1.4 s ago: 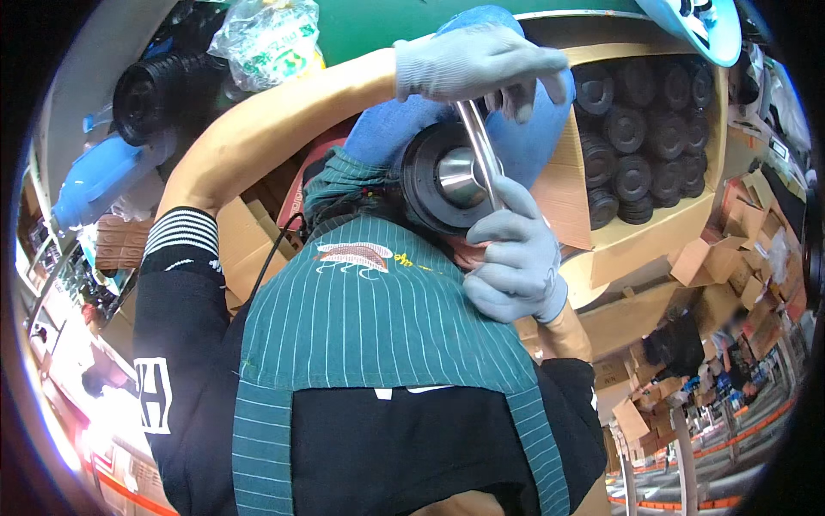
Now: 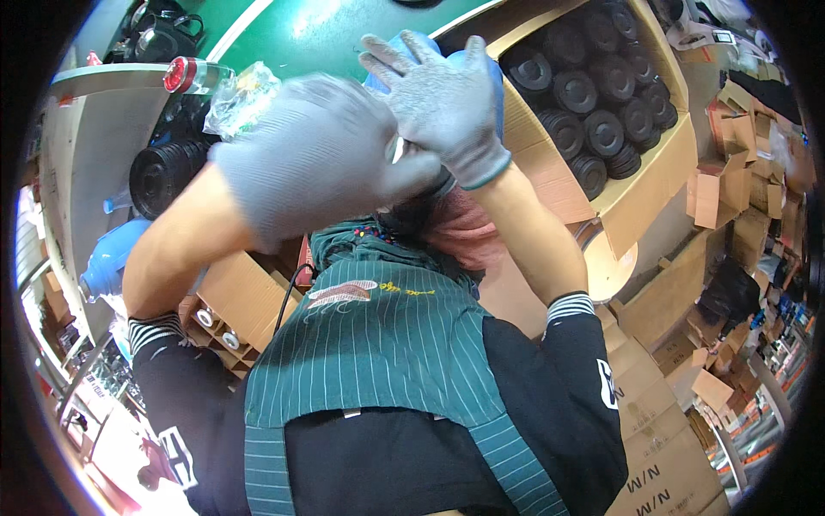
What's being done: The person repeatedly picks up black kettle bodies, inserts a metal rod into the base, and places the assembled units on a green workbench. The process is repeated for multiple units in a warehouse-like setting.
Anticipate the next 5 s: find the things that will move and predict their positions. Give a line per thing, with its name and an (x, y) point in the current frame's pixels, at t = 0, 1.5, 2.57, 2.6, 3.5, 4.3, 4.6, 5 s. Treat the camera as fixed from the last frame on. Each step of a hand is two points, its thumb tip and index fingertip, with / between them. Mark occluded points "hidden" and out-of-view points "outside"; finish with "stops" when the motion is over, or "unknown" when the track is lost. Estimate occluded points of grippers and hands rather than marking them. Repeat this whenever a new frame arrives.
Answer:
metal T-handle wrench: (397, 150) (398, 129) (427, 172) (428, 163) (323, 34) (320, 41) stops
black kettle body: (412, 206) (412, 206) (412, 206) (412, 206) (402, 244) outside outside outside
round black base cap: (405, 182) (405, 182) (405, 182) (405, 182) (402, 238) hidden hidden hidden
left hand: (410, 162)/(386, 144) (423, 172)/(357, 169) (384, 186)/(386, 130) (386, 183)/(391, 124) (330, 53)/(305, 51) (282, 8)/outside outside outside
right hand: (482, 37)/(391, 27) (408, 66)/(397, 75) (503, 169)/(469, 175) (505, 170)/(471, 176) (408, 296)/(425, 226) (445, 64)/(395, 68) (404, 109)/(393, 95) (408, 105)/(396, 99)

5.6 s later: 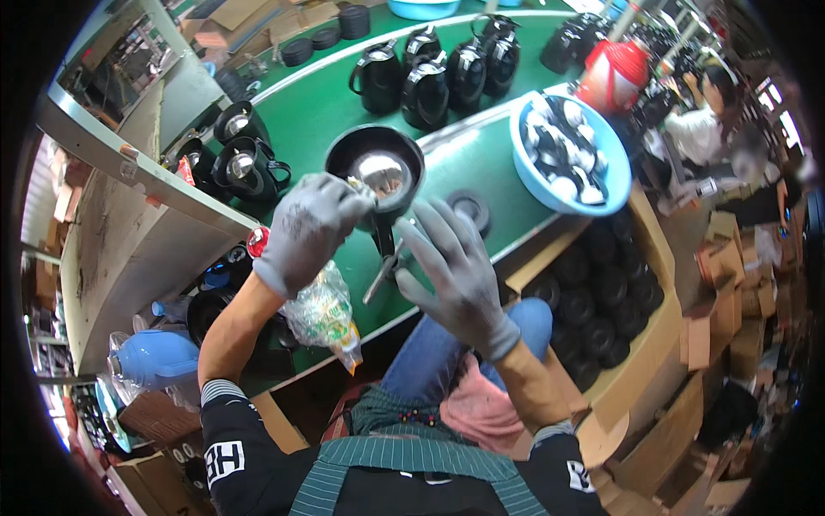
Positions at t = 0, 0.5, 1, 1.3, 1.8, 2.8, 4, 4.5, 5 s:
metal T-handle wrench: (385, 271) (385, 271) (385, 271) (385, 271) (385, 271) (385, 271) (385, 271) (385, 271) (433, 265)
black kettle body: (374, 174) (470, 339) (383, 343) (393, 322) (440, 342) (469, 376) (450, 397) (504, 386) (448, 403)
round black base cap: hidden hidden hidden hidden (534, 364) (529, 376) (519, 426) (545, 357) (450, 389)
left hand: (352, 216)/(368, 200) (365, 330)/(377, 309) (393, 330)/(396, 316) (410, 338)/(411, 321) (432, 358)/(434, 333) (429, 360)/(441, 333) (392, 348)/(406, 332) (438, 395)/(461, 369) (416, 285)/(418, 263)
right hand: (413, 273)/(408, 226) (491, 420)/(522, 413) (529, 406)/(549, 381) (577, 330)/(613, 328) (518, 405)/(560, 343) (516, 397)/(530, 363) (510, 462)/(545, 379) (539, 363)/(535, 330) (545, 366)/(526, 323)

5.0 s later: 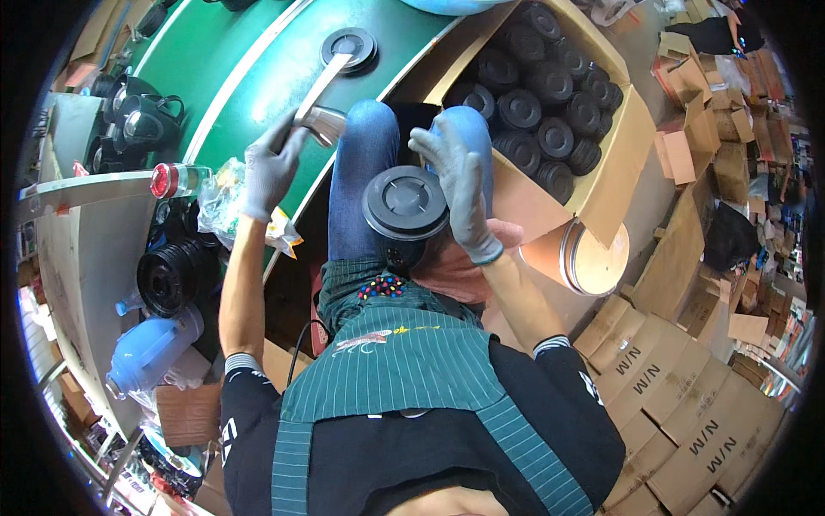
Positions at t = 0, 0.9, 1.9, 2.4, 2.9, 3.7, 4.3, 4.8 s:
metal T-handle wrench: (313, 106) (381, 220) (386, 179) (286, 124) stops
black kettle body: (404, 236) (404, 236) (404, 236) (393, 252) (363, 136) outside stops
black kettle body: (146, 126) (146, 126) (146, 126) (146, 126) (146, 126) (146, 126) (150, 117) (206, 52)
round black base cap: (406, 203) (406, 203) (406, 203) (399, 221) (435, 83) hidden hidden hidden
left hand: (307, 135)/(303, 114) (329, 177)/(336, 149) (447, 106)/(454, 132) (295, 140)/(305, 155) (352, 224)/(315, 186) (204, 40)/(188, 28) (144, 124)/(144, 122) (199, 97)/(196, 79)
right hand: (477, 156)/(441, 121) (466, 169)/(455, 202) (363, 300)/(332, 260) (411, 270)/(420, 197) (472, 106)/(438, 103) (371, 144)/(347, 150) (369, 143)/(346, 146) (279, 143)/(272, 76)

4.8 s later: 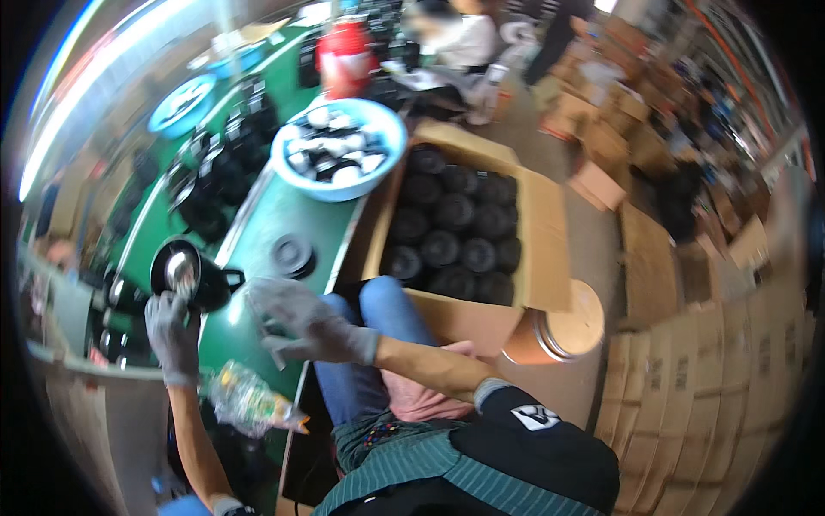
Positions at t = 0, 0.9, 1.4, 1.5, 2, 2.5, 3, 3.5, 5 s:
black kettle body: (193, 277) (357, 366) (332, 362) (342, 359) (354, 363) (361, 380) (359, 378) (364, 370) (354, 377)
round black base cap: hidden hidden hidden hidden (391, 338) (401, 365) (405, 359) (421, 327) (408, 343)
left hand: (194, 311)/(188, 297) (335, 383)/(332, 356) (312, 372)/(318, 354) (317, 375)/(323, 357) (329, 370)/(340, 351) (333, 385)/(348, 369) (343, 391)/(348, 364) (324, 381)/(314, 356) (316, 386)/(308, 358)
right hand: (269, 345)/(249, 297) (402, 411)/(408, 391) (438, 291)/(469, 262) (440, 292)/(466, 261) (399, 379)/(377, 313) (419, 409)/(388, 351) (425, 406)/(393, 344) (433, 300)/(397, 309) (404, 333)/(375, 310)

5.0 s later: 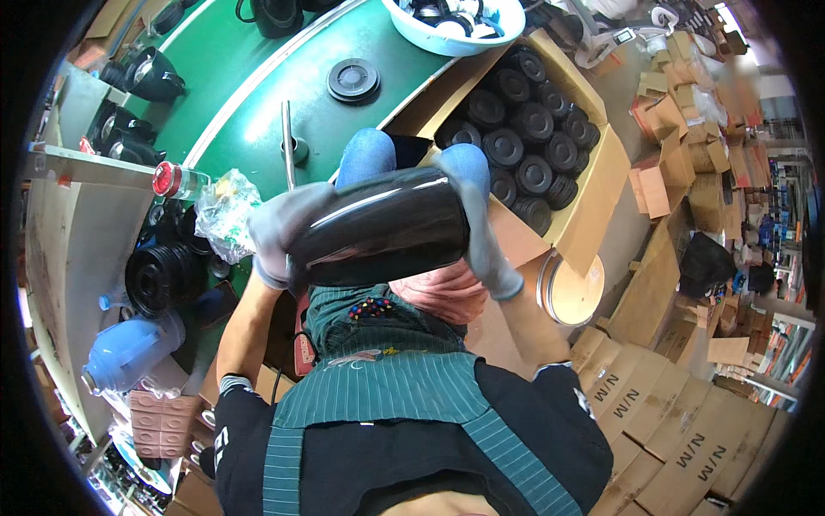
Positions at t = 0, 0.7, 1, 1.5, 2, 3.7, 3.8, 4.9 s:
metal T-handle wrench: (290, 148) (290, 148) (290, 148) (290, 148) (395, 174) (398, 221) (400, 214) (273, 144)
black kettle body: (378, 228) (352, 216) (377, 215) (399, 254) (404, 245) (404, 245) (404, 245) (392, 261)
round black base cap: (459, 214) (428, 203) (462, 199) (401, 228) (399, 226) hidden hidden (396, 236)
left hand: (326, 224)/(332, 188) (292, 210)/(316, 193) (323, 210)/(329, 179) (321, 192)/(299, 157) (372, 202)/(389, 154) (422, 187)/(419, 206) (415, 189)/(411, 205) (276, 156)/(263, 168)
right hand: (465, 199)/(431, 164) (446, 259)/(458, 161) (457, 212)/(455, 159) (406, 260)/(397, 203) (489, 177)/(454, 150) (327, 278)/(335, 266) (341, 262)/(342, 250) (396, 284)/(407, 218)

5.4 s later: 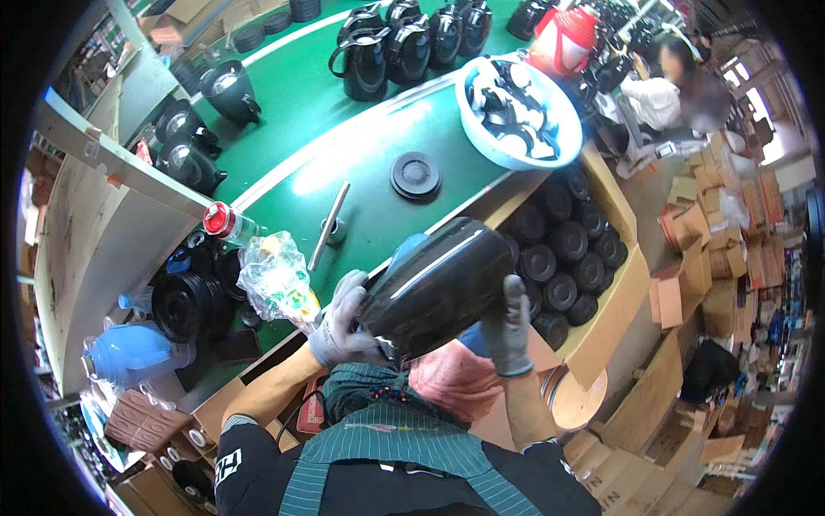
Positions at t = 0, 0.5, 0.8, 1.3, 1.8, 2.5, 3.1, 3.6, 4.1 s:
black kettle body: (436, 289) (291, 98) (324, 55) stops
black kettle body: (229, 93) (229, 93) (229, 93) (227, 100) (325, 146) (369, 309) (349, 306) (357, 281) (377, 303)
round black base cap: (415, 175) (415, 175) (415, 175) (415, 175) (415, 175) (415, 175) (414, 175) (417, 221) (420, 305)
left hand: (379, 344)/(366, 309) (292, 110)/(280, 85) (322, 58)/(303, 35) (232, 110)/(229, 93) (304, 192)/(314, 166) (329, 322)/(350, 307) (336, 303)/(352, 290) (338, 284)/(351, 274) (344, 281)/(357, 270)
right hand: (512, 284)/(491, 258) (447, 260)/(398, 258) (450, 260)/(401, 256) (444, 258)/(396, 256) (377, 256)/(373, 203) (420, 372)/(431, 351) (398, 195)/(411, 158) (413, 249)/(420, 187) (423, 370)/(450, 290)

